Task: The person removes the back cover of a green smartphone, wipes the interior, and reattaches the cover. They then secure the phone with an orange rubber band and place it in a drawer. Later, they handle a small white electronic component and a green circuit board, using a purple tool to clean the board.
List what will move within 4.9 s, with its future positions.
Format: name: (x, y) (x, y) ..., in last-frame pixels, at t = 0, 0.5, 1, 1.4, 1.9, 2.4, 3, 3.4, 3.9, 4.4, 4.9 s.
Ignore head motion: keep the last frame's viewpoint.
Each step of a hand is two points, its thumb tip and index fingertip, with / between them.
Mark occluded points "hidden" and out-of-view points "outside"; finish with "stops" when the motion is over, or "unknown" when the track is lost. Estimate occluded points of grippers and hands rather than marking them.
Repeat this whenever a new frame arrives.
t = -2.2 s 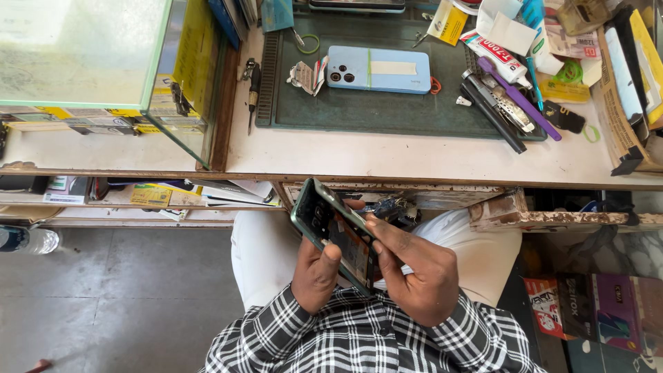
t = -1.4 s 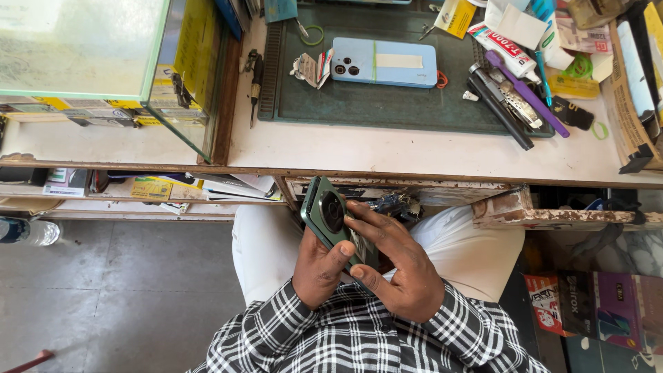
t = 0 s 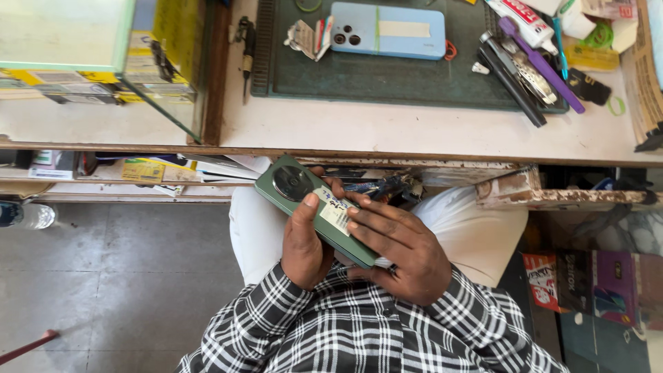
green smartphone: (319, 212) (321, 215) (359, 219) (378, 233) (370, 238) (360, 235) (366, 239) (367, 237) (369, 236) (369, 236) (360, 233)
phone back cover, green with grey inside: (320, 211) (322, 214) (359, 219) (377, 236) (370, 244) (359, 242) (365, 245) (366, 243) (369, 241) (369, 243) (359, 239)
left hand: (312, 195)/(325, 171) (324, 195)/(326, 169) (313, 202)/(325, 192) (336, 229)/(345, 218) (350, 239)/(344, 231) (339, 235)/(332, 225) (347, 241)/(339, 232) (345, 239)/(340, 229) (333, 227)/(340, 219) (359, 239)/(348, 227) (347, 230)/(332, 223)
right hand: (351, 279)/(348, 224) (374, 247)/(352, 225) (426, 231)/(437, 191) (421, 244)/(407, 233) (399, 249)/(397, 236) (418, 250)/(403, 230) (405, 243)/(405, 232) (417, 245)/(408, 230) (420, 243)/(410, 230) (397, 245)/(397, 230) (405, 248)/(399, 227)

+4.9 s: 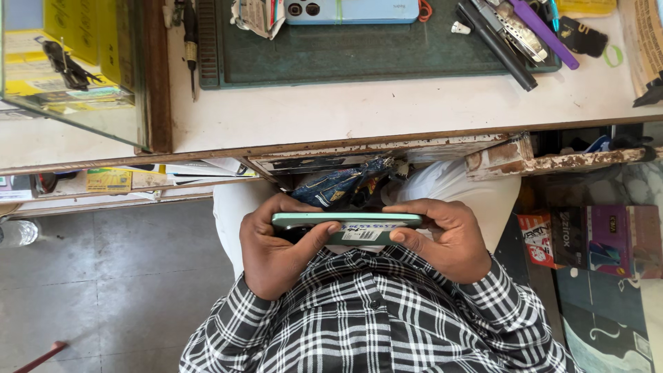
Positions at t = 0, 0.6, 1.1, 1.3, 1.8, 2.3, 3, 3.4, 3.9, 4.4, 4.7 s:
green smartphone: (347, 225) (352, 225) (344, 216) (341, 215) (339, 215) (335, 216) (334, 220) (325, 223) (306, 228) (300, 226) (300, 231)
phone back cover, green with grey inside: (347, 231) (353, 229) (344, 216) (341, 215) (342, 211) (337, 213) (338, 218) (343, 201) (352, 190) (379, 153) (428, 81)
left hand: (333, 224)/(317, 218) (337, 224)/(322, 218) (341, 257)/(319, 157) (338, 245)/(318, 160) (346, 232)/(325, 174) (331, 222)/(317, 177) (334, 213)/(314, 172) (319, 212)/(315, 176) (275, 222)/(313, 190) (250, 214)/(303, 158) (261, 232)/(305, 158)
right hand: (396, 236)/(388, 213) (394, 229)/(392, 214) (395, 213)/(378, 201) (384, 227)/(369, 202) (373, 255)/(348, 218) (367, 264)/(359, 214) (364, 246)/(352, 214) (381, 224)/(360, 202) (396, 203)/(376, 184) (435, 170)/(422, 157) (474, 99)/(467, 94)

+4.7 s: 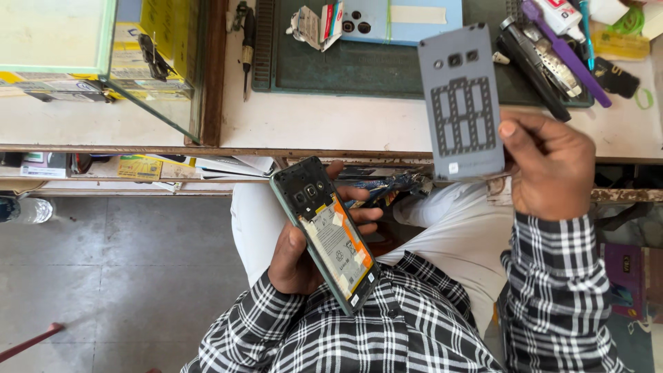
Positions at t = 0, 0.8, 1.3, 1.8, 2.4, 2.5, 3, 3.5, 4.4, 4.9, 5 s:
green smartphone: (325, 234) (308, 230) (303, 228) (300, 229) (298, 236) (298, 233) (308, 224) (320, 223) (368, 226) (375, 224) (375, 223)
phone back cover, green with grey inside: (461, 104) (458, 85) stops
crumpled white glue tube: (315, 26) (315, 26) (315, 26) (315, 26) (319, 28) (319, 39) (395, 155) (416, 228) (380, 250) stops
left hand: (293, 230)/(334, 164) (269, 217)/(317, 165) (264, 219)/(316, 165) (256, 219)/(312, 165) (250, 223)/(309, 164) (250, 220)/(307, 166) (260, 201)/(322, 162) (277, 194)/(346, 172) (342, 193)/(407, 206) (352, 194)/(412, 205) (350, 195)/(410, 206)
right hand: (505, 125)/(497, 120) (569, 100)/(580, 82) (499, 367)/(489, 347) (468, 287)/(474, 256) (351, 27)/(320, 10) (341, 29)/(313, 14) (403, 162)/(408, 146) (420, 239)/(404, 214) (380, 256)/(367, 247) (380, 252)/(373, 246) (380, 251)/(373, 245)

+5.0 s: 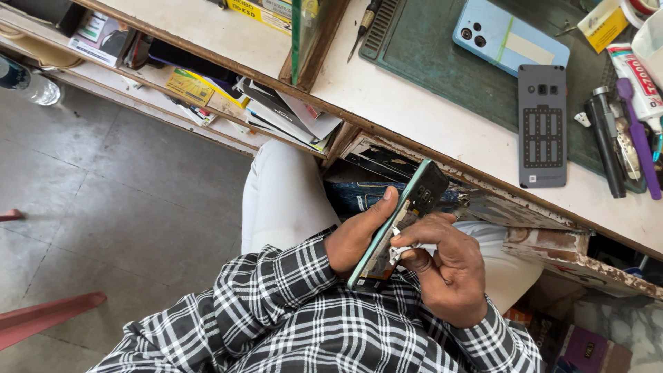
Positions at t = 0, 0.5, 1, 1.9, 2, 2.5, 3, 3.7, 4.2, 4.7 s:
green smartphone: (398, 225) (397, 221) (380, 215) (392, 225) (392, 223) (370, 206) (332, 199) (341, 203) (372, 208) (388, 214)
phone back cover, green with grey inside: (542, 126) (542, 126) (542, 126) (542, 126) (542, 126) (542, 126) (542, 126) (514, 129) (578, 232) (505, 240)
crumpled white glue tube: (408, 249) (397, 257) (448, 258) (429, 258) (428, 258) (449, 238) (402, 46) (434, 35) stops
left hand: (389, 189)/(434, 222) (385, 186)/(442, 203) (359, 168)/(430, 185) (373, 183)/(439, 193) (371, 182)/(438, 192) (341, 162)/(413, 167) (297, 160)/(362, 145) (313, 164)/(374, 152) (350, 183)/(397, 153) (377, 197)/(409, 161)
right hand: (400, 252)/(398, 242) (391, 258)/(388, 249) (447, 265)/(443, 243) (428, 261)/(427, 250) (426, 261)/(424, 251) (444, 247)/(437, 228) (375, 88)/(406, 9) (506, 144)/(553, 117) (603, 244)/(582, 190) (537, 246)/(493, 195)

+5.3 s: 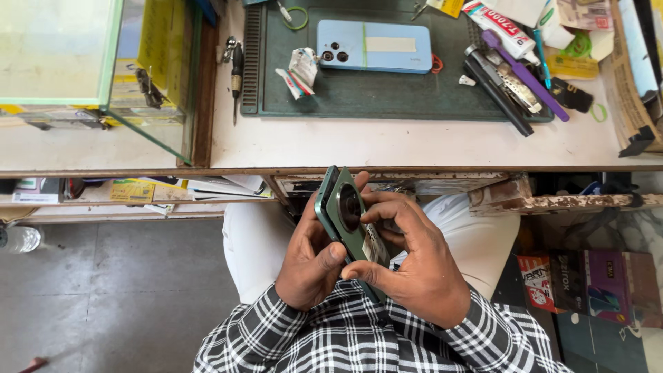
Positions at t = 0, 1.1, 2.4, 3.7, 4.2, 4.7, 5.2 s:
green smartphone: (346, 233) (335, 232) (321, 239) (322, 237) (309, 232) (310, 230) (326, 239)
phone back cover, green with grey inside: (356, 230) (337, 229) (321, 238) (324, 237) (310, 233) (308, 231) (325, 239)
orange rubber band: (436, 64) (436, 64) (436, 64) (436, 64) (436, 64) (448, 49) (372, 190)
left hand: (339, 248)/(342, 174) (326, 239)/(320, 174) (320, 210)/(309, 168) (358, 240)/(357, 190) (334, 241)/(343, 203) (328, 239)/(343, 200) (346, 247)/(364, 205)
right hand: (345, 272)/(362, 218) (340, 314)/(340, 220) (367, 282)/(357, 259) (377, 252)/(359, 232) (444, 59)/(443, 44) (447, 55)/(456, 53) (377, 204)/(375, 198)

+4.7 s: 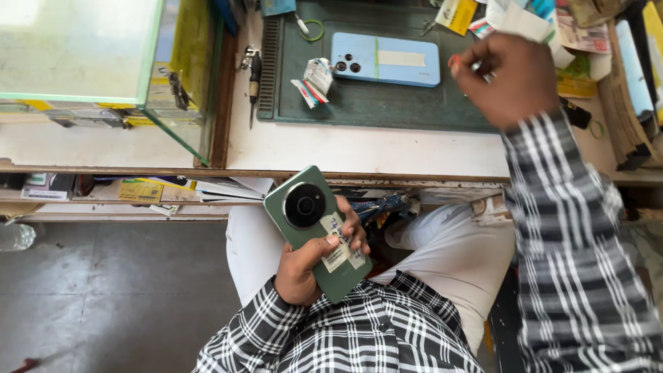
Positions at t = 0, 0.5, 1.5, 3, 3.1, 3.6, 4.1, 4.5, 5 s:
green smartphone: (318, 233) (334, 242) (340, 230) (368, 234) (346, 235) (314, 244) (314, 235) (384, 304) (369, 254)
phone back cover, green with grey inside: (318, 233) (334, 242) (344, 235) hidden hidden (314, 244) (314, 235) hidden hidden
orange rubber band: (456, 64) (382, 195) (399, 194) (352, 250) (344, 262) (358, 259) (367, 244) (388, 310) (374, 296)
left hand: (336, 242)/(350, 205) (354, 250)/(371, 210) (352, 264)/(363, 235) (366, 274)/(351, 225) (346, 264)/(349, 217) (325, 264)/(353, 217) (335, 266)/(344, 196) (371, 302)/(411, 283) (340, 238)/(326, 200)
right hand: (453, 69)/(462, 68) (383, 210)/(382, 203) (461, 168)/(412, 140) (353, 344)/(335, 294) (357, 320)/(344, 290) (429, 288)/(433, 288) (519, 235)/(471, 243) (425, 299)/(391, 207) (385, 300)/(377, 228)

